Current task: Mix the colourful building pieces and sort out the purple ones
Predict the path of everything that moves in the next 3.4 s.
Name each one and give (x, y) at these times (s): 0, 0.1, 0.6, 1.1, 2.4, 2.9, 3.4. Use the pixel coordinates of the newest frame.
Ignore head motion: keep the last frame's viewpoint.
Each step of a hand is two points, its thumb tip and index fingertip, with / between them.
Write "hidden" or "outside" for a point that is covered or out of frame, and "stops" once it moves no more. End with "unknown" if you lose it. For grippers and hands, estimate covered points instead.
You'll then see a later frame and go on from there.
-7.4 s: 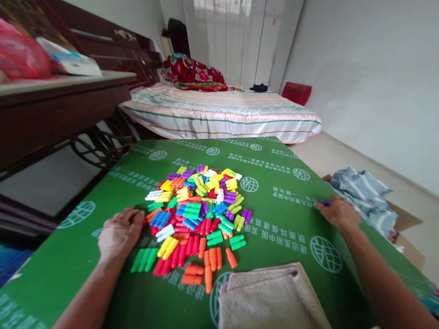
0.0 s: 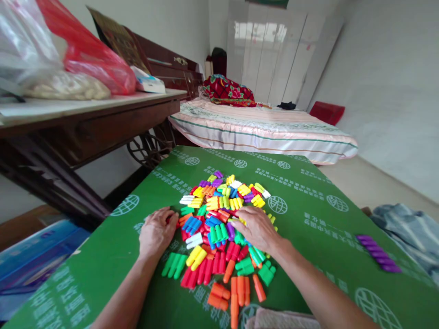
pile of colourful building pieces: hidden (227, 228) (225, 235) (225, 230) (222, 234) stops

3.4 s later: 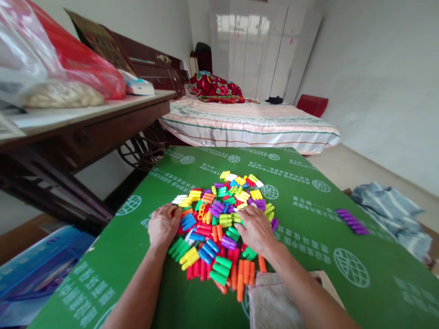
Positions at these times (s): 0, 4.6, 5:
right hand: (234, 227)/(232, 219) (305, 197)/(304, 196) (274, 218)/(271, 216)

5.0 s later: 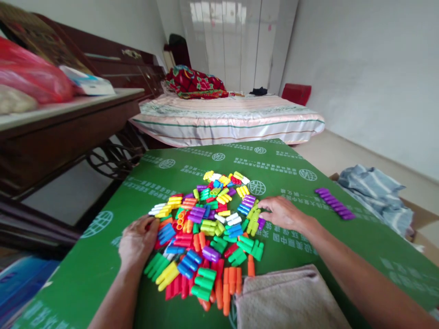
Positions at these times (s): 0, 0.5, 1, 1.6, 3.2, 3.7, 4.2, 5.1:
small purple building piece: (261, 223) (261, 223) (261, 223) (261, 223) (258, 221) (259, 218) (256, 219) (241, 230)
right hand: (261, 217)/(258, 215) (260, 220)/(260, 224) (256, 221)/(258, 224) (255, 208)/(253, 209) (259, 227)/(255, 224) (261, 225)/(256, 220) (257, 226)/(251, 216) (247, 241)/(239, 229)

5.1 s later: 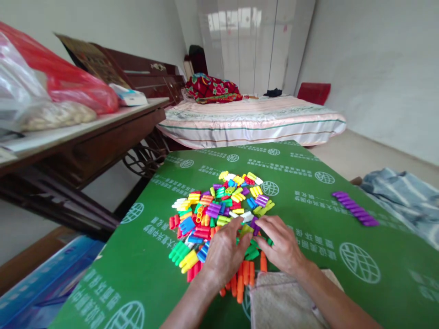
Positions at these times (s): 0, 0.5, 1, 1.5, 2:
small purple building piece: (255, 225) (267, 212) (279, 204) (315, 216) (294, 231)
left hand: (248, 232)/(249, 223) (247, 226)/(245, 218) (245, 220)/(246, 215) (248, 237)/(246, 224) (224, 272)/(225, 256)
right hand: (260, 235)/(253, 223) (268, 220)/(263, 210) (280, 214)/(276, 203) (316, 224)/(312, 218) (297, 239)/(293, 235)

